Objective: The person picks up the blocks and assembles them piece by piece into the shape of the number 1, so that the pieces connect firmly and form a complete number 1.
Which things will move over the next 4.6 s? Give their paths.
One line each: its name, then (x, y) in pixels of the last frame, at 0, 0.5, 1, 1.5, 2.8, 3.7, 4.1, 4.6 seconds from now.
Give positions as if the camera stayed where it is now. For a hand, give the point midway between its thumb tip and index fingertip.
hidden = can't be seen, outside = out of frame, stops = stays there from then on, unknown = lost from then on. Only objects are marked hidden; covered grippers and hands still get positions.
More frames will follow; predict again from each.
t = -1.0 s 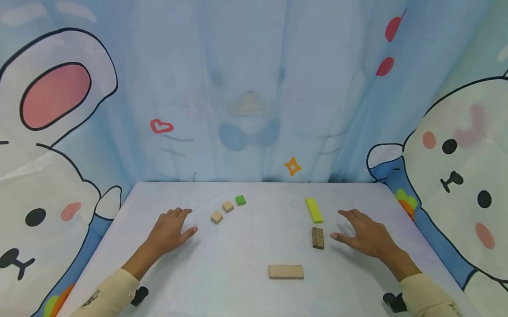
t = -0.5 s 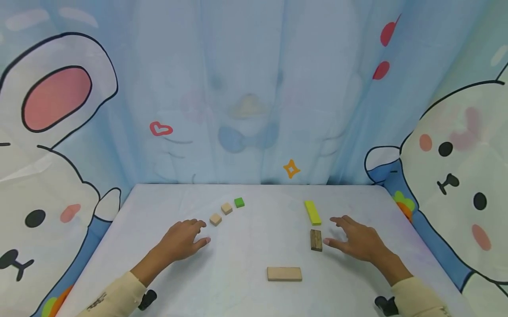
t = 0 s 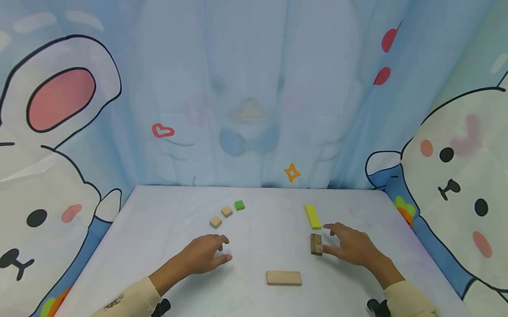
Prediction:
light wooden plank block: (284, 278) (284, 278) (284, 278) (284, 278) (284, 278) (280, 272) (274, 270) (267, 268)
left hand: (244, 248) (265, 259) (281, 268) (286, 276) (285, 276) (281, 268) (275, 266) (269, 265)

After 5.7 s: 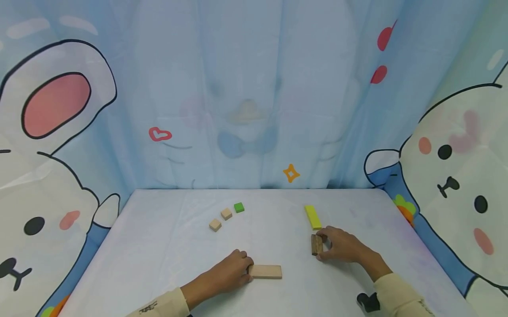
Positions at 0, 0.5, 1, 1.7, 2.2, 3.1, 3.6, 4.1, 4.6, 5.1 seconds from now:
dark brown wooden block: (317, 245) (313, 242) (304, 240) (286, 239) (280, 243) (267, 250) (266, 252) stops
right hand: (328, 244) (325, 241) (317, 239) (299, 238) (293, 241) (280, 247) (278, 249) stops

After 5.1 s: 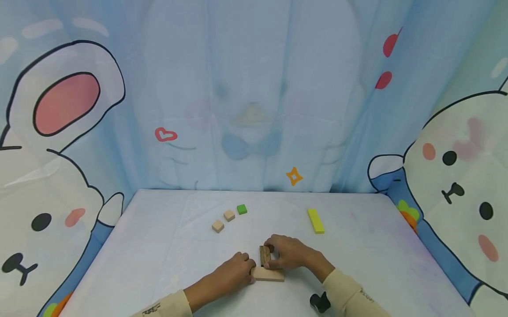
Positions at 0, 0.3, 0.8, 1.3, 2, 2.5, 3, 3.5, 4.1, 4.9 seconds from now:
right hand: (278, 253) (278, 253) (278, 254) (277, 254) (282, 251) (303, 235) (325, 223) (333, 222) (331, 220) (326, 220)

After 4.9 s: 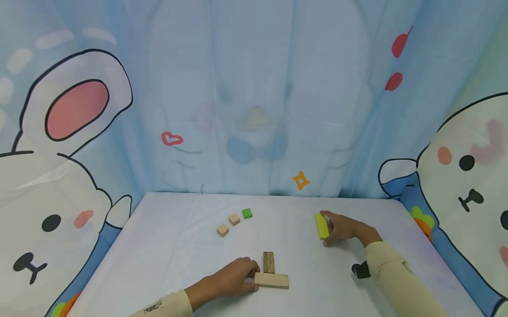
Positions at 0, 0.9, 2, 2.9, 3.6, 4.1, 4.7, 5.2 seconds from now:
yellow rectangular block: (322, 226) (322, 227) (320, 228) (313, 229) (302, 228) (297, 228) (294, 230) (289, 231)
right hand: (334, 226) (335, 226) (333, 227) (327, 228) (316, 227) (311, 227) (307, 228) (303, 229)

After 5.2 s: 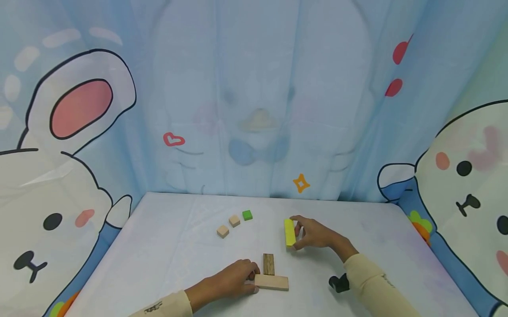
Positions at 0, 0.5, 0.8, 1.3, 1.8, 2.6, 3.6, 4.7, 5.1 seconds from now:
yellow rectangular block: (290, 232) (286, 232) (283, 232) (279, 234) (276, 234) (271, 235) (268, 238) stops
right hand: (303, 231) (299, 230) (296, 231) (293, 231) (290, 232) (284, 233) (282, 236) stops

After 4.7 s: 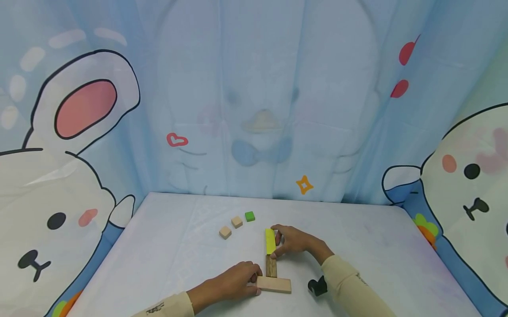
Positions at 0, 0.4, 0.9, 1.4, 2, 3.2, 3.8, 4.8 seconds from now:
right hand: (284, 239) (284, 240) (284, 240) (284, 240) (285, 240) (285, 224) (280, 217) (272, 215)

